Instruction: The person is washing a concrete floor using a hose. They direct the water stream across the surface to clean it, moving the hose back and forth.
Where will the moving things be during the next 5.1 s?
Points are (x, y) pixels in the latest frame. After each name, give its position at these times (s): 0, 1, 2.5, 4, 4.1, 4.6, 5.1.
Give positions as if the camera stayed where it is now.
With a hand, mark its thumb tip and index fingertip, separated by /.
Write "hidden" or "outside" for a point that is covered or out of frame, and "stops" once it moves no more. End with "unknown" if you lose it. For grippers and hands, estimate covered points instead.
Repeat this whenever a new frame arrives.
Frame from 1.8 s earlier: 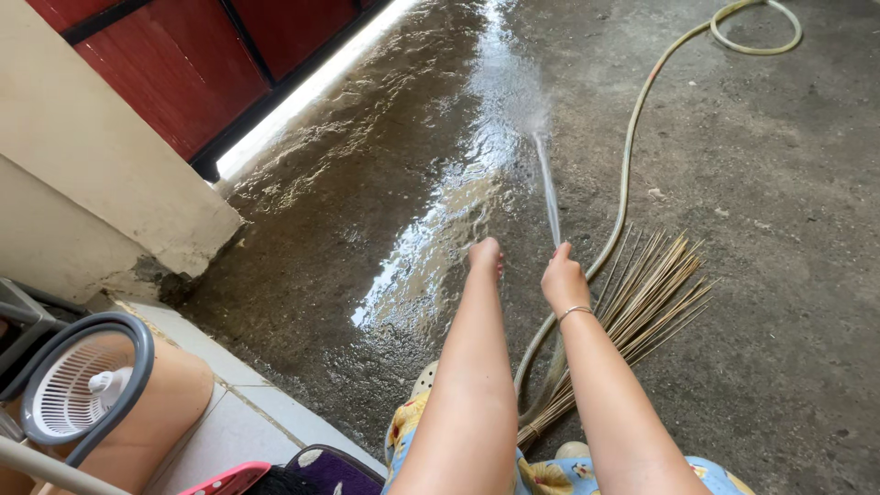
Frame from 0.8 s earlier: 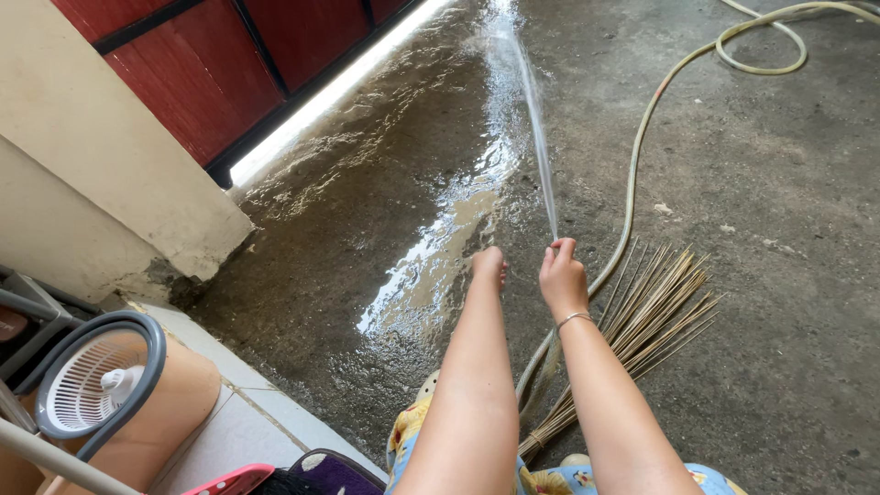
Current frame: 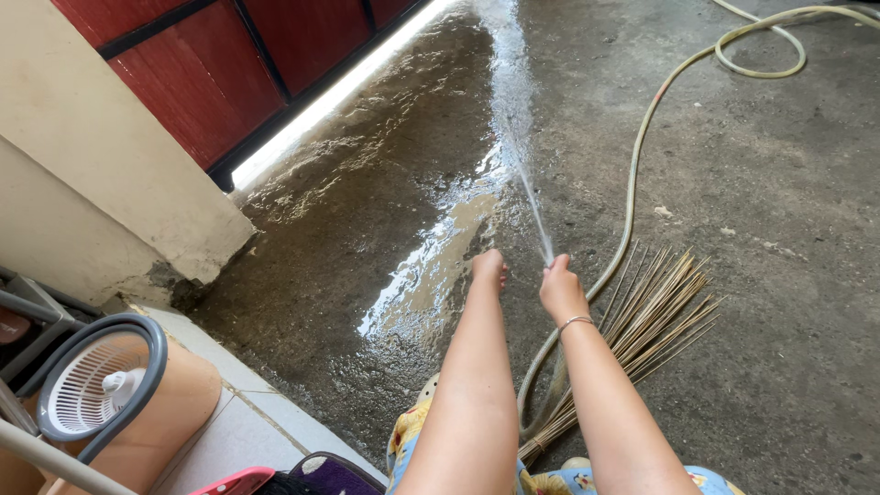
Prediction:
right hand: (547, 269)/(557, 266) (552, 262)/(555, 254) (538, 270)/(542, 266) (529, 272)/(537, 267) (529, 271)/(536, 266) (524, 273)/(532, 268) (503, 278)/(499, 263)

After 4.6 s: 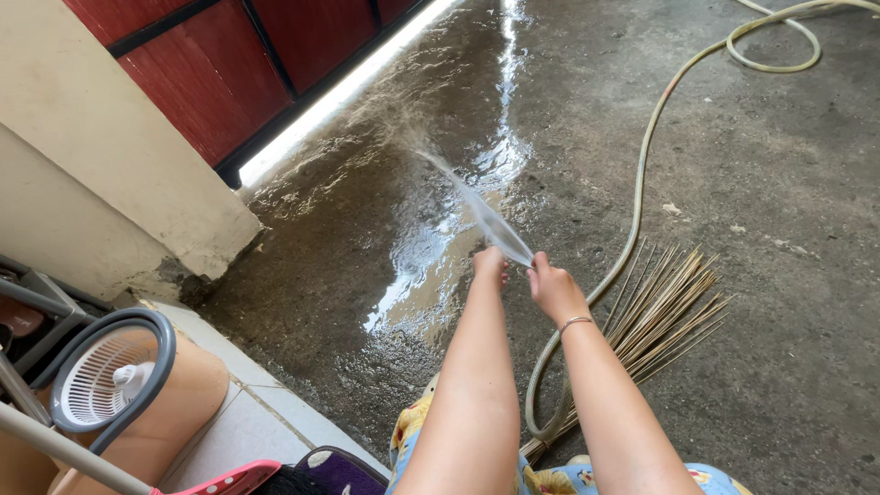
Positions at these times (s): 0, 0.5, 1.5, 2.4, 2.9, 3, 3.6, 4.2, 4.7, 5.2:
left hand: (497, 248)/(503, 257) (499, 245)/(504, 242) (457, 244)/(484, 254) (457, 244)/(481, 252) (456, 243)/(479, 252) (456, 243)/(479, 252) (450, 253)/(461, 268) (449, 253)/(463, 265) (448, 255)/(465, 265) (447, 258)/(455, 277)
right hand: (530, 270)/(537, 264) (508, 275)/(504, 259) (505, 270)/(512, 266) (518, 266)/(525, 265) (515, 272)/(523, 268) (513, 275)/(519, 271) (501, 284)/(508, 280) (494, 276)/(503, 275) (511, 270)/(521, 268) (494, 287)/(501, 280)

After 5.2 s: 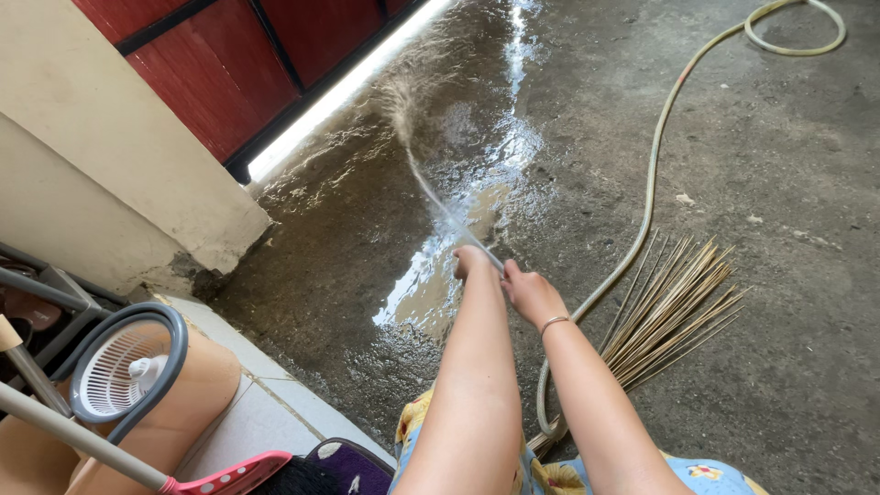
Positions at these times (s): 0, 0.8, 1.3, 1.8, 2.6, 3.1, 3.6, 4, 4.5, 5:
left hand: (455, 253)/(464, 272) (434, 253)/(442, 273) (424, 252)/(438, 264) (398, 258)/(417, 263) (350, 271)/(373, 270) (365, 267)/(385, 267) (379, 262)/(397, 264) (388, 258)/(403, 261) (411, 250)/(424, 254) (513, 219)/(535, 235)
right hand: (503, 283)/(509, 275) (488, 277)/(496, 272) (479, 282)/(487, 277) (454, 289)/(460, 282) (419, 299)/(424, 293) (426, 294)/(431, 290) (438, 290)/(444, 284) (458, 280)/(466, 276) (481, 269)/(491, 263) (528, 221)/(523, 216)

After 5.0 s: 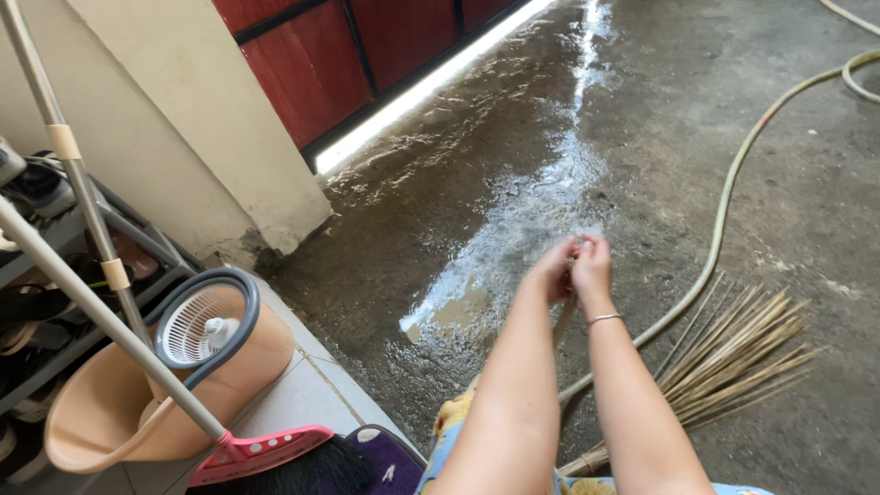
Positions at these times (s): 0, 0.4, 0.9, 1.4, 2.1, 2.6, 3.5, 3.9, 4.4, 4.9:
left hand: (572, 235)/(591, 255) (623, 260)/(613, 233) (582, 253)/(575, 241) (548, 239)/(540, 230) (561, 239)/(555, 230) (578, 243)/(574, 235) (582, 240)/(578, 232) (590, 220)/(584, 211) (595, 216)/(590, 207) (598, 229)/(596, 221)
right hand: (587, 240)/(581, 235) (645, 210)/(636, 213) (685, 289)/(686, 306) (769, 334)/(774, 350) (698, 313)/(704, 322) (712, 318)/(715, 331) (718, 320)/(709, 331) (710, 319)/(706, 327) stops

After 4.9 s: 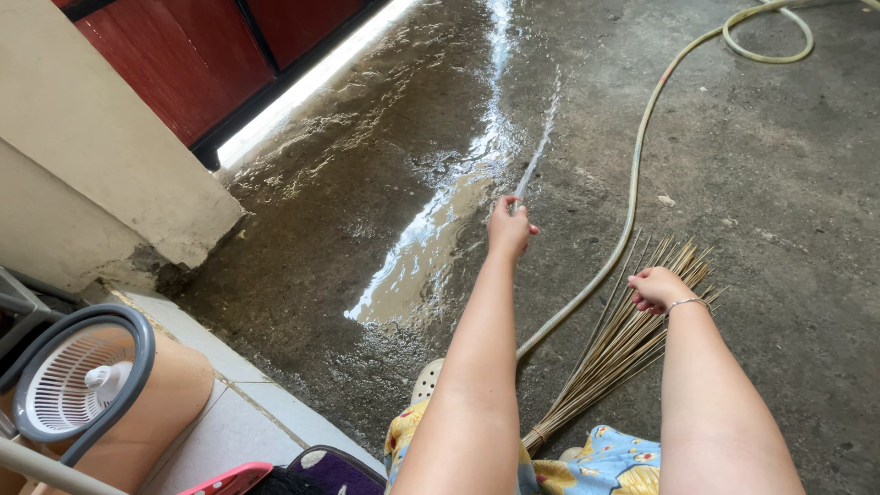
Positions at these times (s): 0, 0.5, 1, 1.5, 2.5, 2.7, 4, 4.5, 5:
left hand: (522, 207)/(520, 199) (500, 214)/(491, 206) (496, 211)/(486, 205) (499, 213)/(490, 205) (477, 224)/(463, 217) (470, 227)/(457, 222) (479, 223)/(466, 217) stops

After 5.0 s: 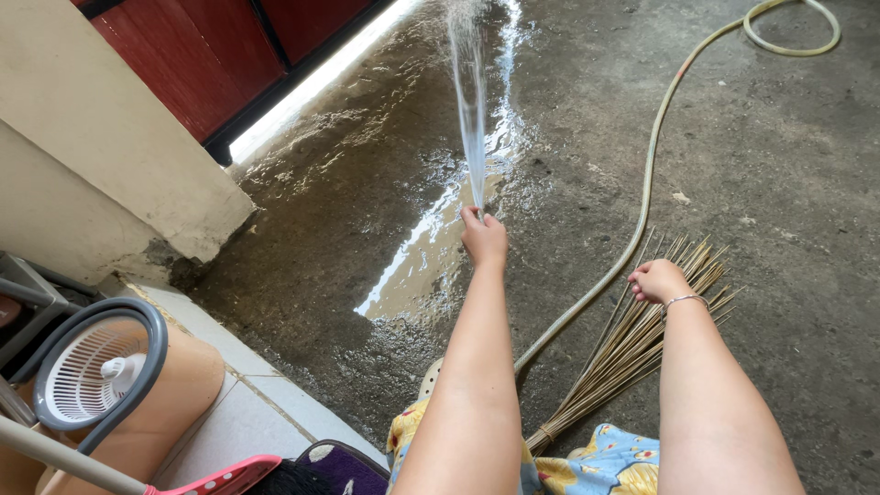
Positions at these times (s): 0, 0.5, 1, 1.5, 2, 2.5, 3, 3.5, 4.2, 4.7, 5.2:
left hand: (487, 216)/(475, 210) (486, 215)/(476, 209) (477, 222)/(465, 216) (468, 225)/(456, 220) (450, 226)/(437, 221) (440, 229)/(430, 225) (425, 230)/(415, 226) (410, 235)/(401, 232) (378, 247)/(371, 245) (368, 253)/(359, 251) (398, 240)/(388, 237)
right hand: (637, 277)/(629, 281) (639, 270)/(631, 268) (637, 271)/(633, 271) (625, 265)/(625, 278) (619, 260)/(619, 276) (620, 254)/(616, 275) (637, 251)/(630, 273) (626, 251)/(619, 273) stops

